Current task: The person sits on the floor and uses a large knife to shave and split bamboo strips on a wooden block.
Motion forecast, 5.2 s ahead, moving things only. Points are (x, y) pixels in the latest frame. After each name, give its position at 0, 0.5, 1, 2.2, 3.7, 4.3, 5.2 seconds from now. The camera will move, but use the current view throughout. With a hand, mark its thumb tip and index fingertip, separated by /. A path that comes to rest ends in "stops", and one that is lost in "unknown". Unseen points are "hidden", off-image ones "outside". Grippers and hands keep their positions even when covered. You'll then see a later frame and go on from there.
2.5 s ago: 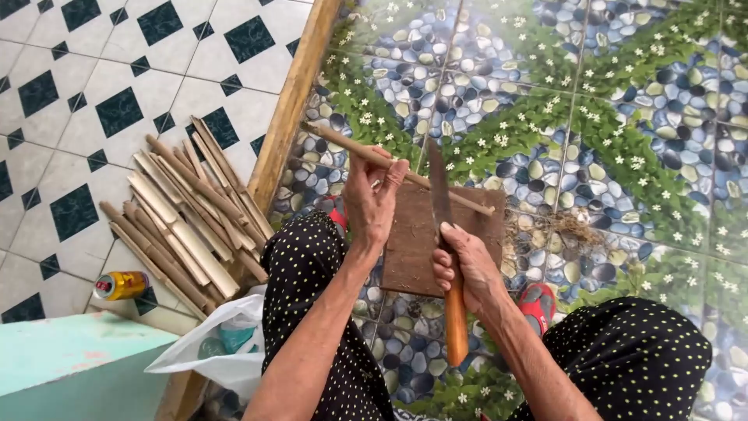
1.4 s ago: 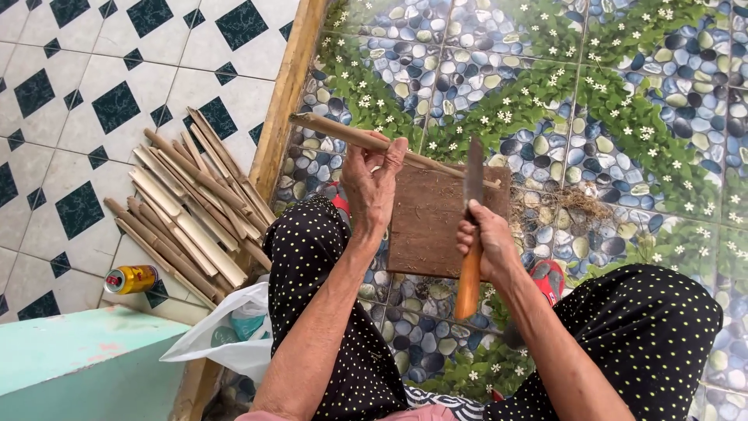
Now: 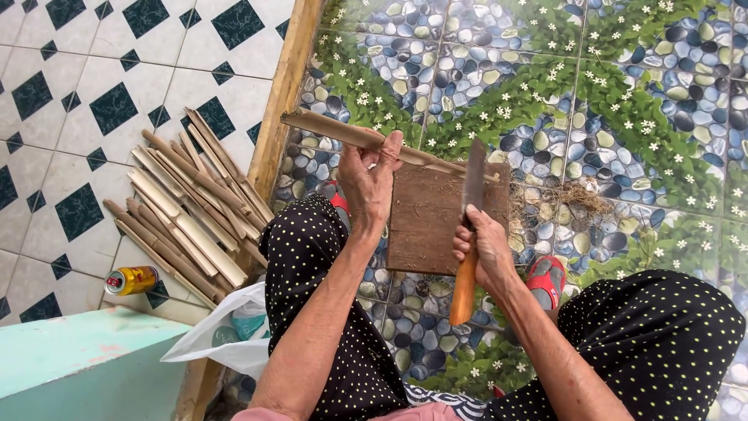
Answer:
large knife with wooden handle: (469, 229) (476, 224) (510, 224) (475, 229) (457, 221) (507, 203) (529, 204)
split bamboo strip: (388, 146) (392, 153) (411, 159) (404, 159) (402, 168) (486, 218) (402, 165)
left hand: (400, 136)/(379, 136) (396, 142)/(386, 129) (425, 160)/(427, 144) (407, 163)/(399, 156) (412, 173)/(408, 164) (485, 238)/(490, 248) (441, 170)/(439, 167)
right hand: (470, 205)/(465, 220) (476, 206)/(470, 219) (510, 206)/(507, 212) (473, 205)/(472, 217) (456, 198)/(450, 212) (488, 194)/(491, 191) (531, 182)/(531, 181)

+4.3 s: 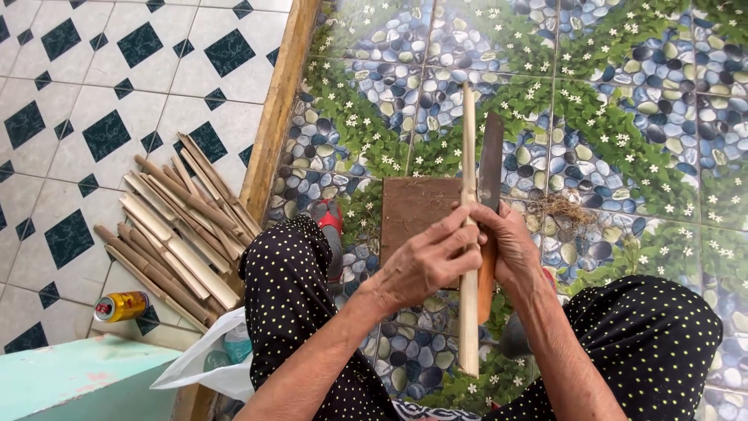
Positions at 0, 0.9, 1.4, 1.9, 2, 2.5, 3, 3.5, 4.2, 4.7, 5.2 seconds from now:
large knife with wooden handle: (489, 214) (510, 214) (492, 238) (487, 237) (485, 238) (471, 240) (463, 241) (463, 257) (480, 242) (477, 247) (452, 240)
split bamboo strip: (469, 228) (387, 181) (397, 186) (382, 178) (381, 181) (383, 187) (387, 191) (393, 206) (367, 177) (366, 177) (373, 177)
left hand: (468, 247)/(473, 256) (424, 185)/(423, 182) (427, 192)/(427, 184) (407, 183)/(405, 177) (403, 183)/(402, 177) (406, 187)/(405, 187) (407, 192)/(409, 189) (412, 207)/(415, 202) (383, 171)/(390, 166) (380, 171)/(385, 165) (388, 174)/(393, 169)
right hand: (470, 206)/(473, 203) (510, 194)/(511, 193) (491, 221)/(491, 220) (488, 216)/(486, 221) (485, 216)/(483, 222) (469, 214)/(461, 225) (458, 214)/(450, 226) (456, 229)/(452, 244) (479, 222)/(470, 228) (476, 225)/(468, 233) (445, 214)/(441, 231)

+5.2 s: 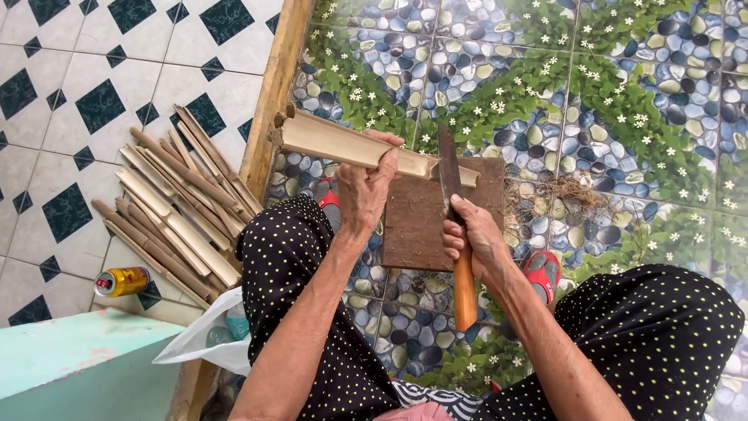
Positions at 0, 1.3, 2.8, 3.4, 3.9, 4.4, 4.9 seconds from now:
large knife with wooden handle: (457, 222) (447, 218) (454, 219) (448, 220) (452, 231) (503, 207) (468, 183)
split bamboo strip: (376, 154) (378, 155) (371, 154) (369, 152) (369, 146) (384, 139) (415, 142)
left hand: (392, 152)/(397, 146) (392, 152)/(399, 148) (394, 164)/(388, 143) (391, 161)/(385, 142) (383, 151)/(376, 130) (408, 148)/(405, 136) (447, 143)/(443, 142)
right hand: (451, 196)/(446, 213) (440, 192)/(433, 213) (447, 190)/(439, 209) (442, 192)/(436, 213) (452, 205)/(446, 220) (498, 188)/(493, 185) (469, 208)/(474, 175)

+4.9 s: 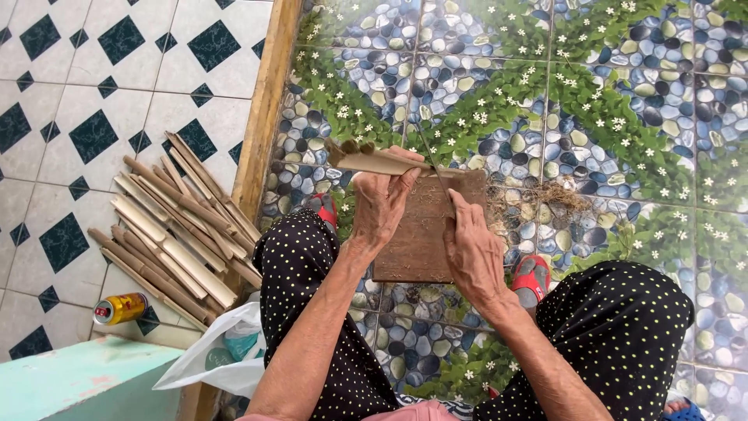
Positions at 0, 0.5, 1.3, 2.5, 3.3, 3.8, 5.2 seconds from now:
large knife with wooden handle: (449, 199) (450, 204) (497, 211) (474, 222) (462, 218) (454, 221) (464, 227)
split bamboo strip: (395, 165) (392, 185) (384, 178) (362, 166) (396, 188) (397, 198) (401, 201)
left hand: (425, 165)/(421, 163) (416, 181)/(417, 183) (410, 177)/(411, 176) (388, 163)/(373, 159) (422, 196)/(414, 182) (423, 206)/(419, 192) (423, 208)/(422, 195)
right hand: (452, 223)/(455, 191) (460, 228)/(455, 212) (494, 203)/(485, 207) (474, 234)/(477, 240) (461, 228)/(462, 234) (462, 241)/(458, 233) (473, 250)/(468, 237)

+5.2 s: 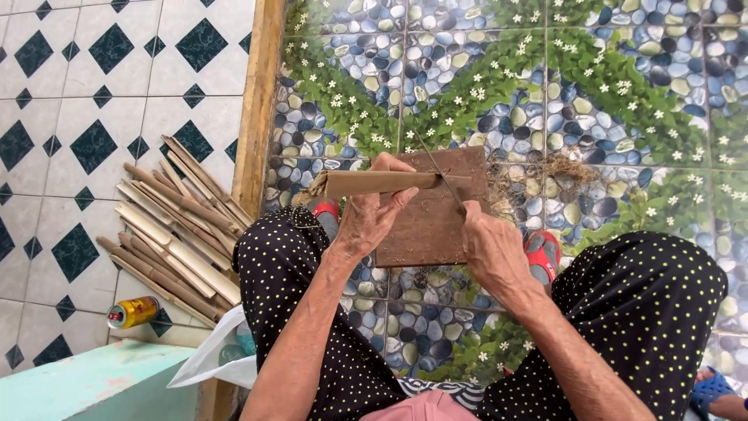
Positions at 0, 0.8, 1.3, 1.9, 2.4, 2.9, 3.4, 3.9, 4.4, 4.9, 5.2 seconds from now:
large knife with wooden handle: (463, 206) (470, 208) (509, 193) (522, 172) (451, 182) (466, 194) (533, 142) (513, 166) (499, 175) (539, 148) (569, 128)
split bamboo strip: (393, 181) (390, 191) (407, 225) (445, 229) (417, 221) (417, 224) (436, 232) (432, 222) (428, 217) (444, 211) (462, 221)
left hand: (416, 187)/(413, 174) (424, 191)/(427, 176) (400, 257)/(422, 213) (458, 222)/(466, 184) (438, 205)/(442, 170) (435, 209)/(439, 177) (441, 242)/(455, 201) (442, 232)/(443, 197) (430, 228)/(430, 187) (443, 234)/(444, 186) (454, 250)/(462, 205)
right hand: (474, 228)/(468, 216) (469, 223)/(474, 223) (504, 169)/(502, 183) (505, 164)/(508, 191) (457, 206)/(456, 170) (459, 202)/(463, 165) (532, 156)/(546, 129) (509, 175)/(512, 149) (492, 185)/(501, 158) (529, 154)/(546, 119) (562, 137)/(577, 108)

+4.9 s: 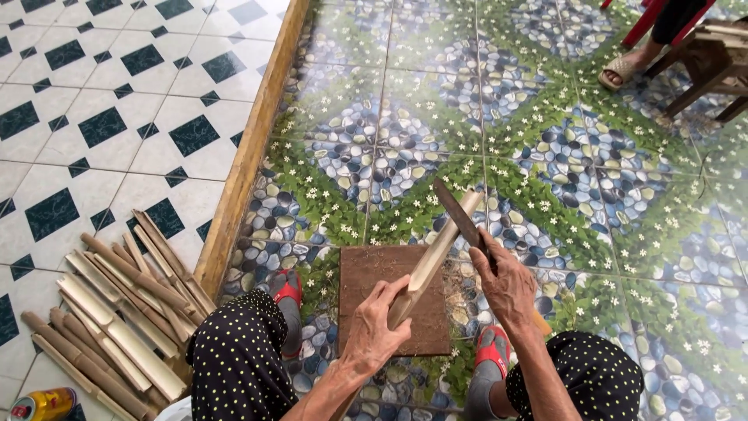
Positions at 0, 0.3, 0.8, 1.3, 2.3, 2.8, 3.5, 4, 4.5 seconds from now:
large knife with wooden handle: (483, 249) (504, 235) (518, 239) (472, 294) (435, 265) (491, 239) (419, 301) (431, 271) (490, 271)
split bamboo strip: (407, 298) (422, 308) (433, 309) (388, 279) (390, 294) (416, 313) (381, 297) (391, 301) (420, 324)
left hand: (406, 320)/(408, 275) (415, 335)/(422, 293) (427, 328)/(436, 298) (392, 287)/(383, 256) (399, 305)/(393, 261) (417, 334)/(422, 286) (391, 292)/(393, 264) (400, 299)/(403, 273) (422, 330)/(431, 302)
right hand: (475, 254)/(487, 227) (499, 242)/(508, 221) (525, 234)/(509, 224) (460, 262)/(452, 246) (433, 272)/(432, 244) (489, 245)/(499, 219) (418, 305)/(412, 272) (433, 283)/(433, 254) (475, 246)/(459, 251)

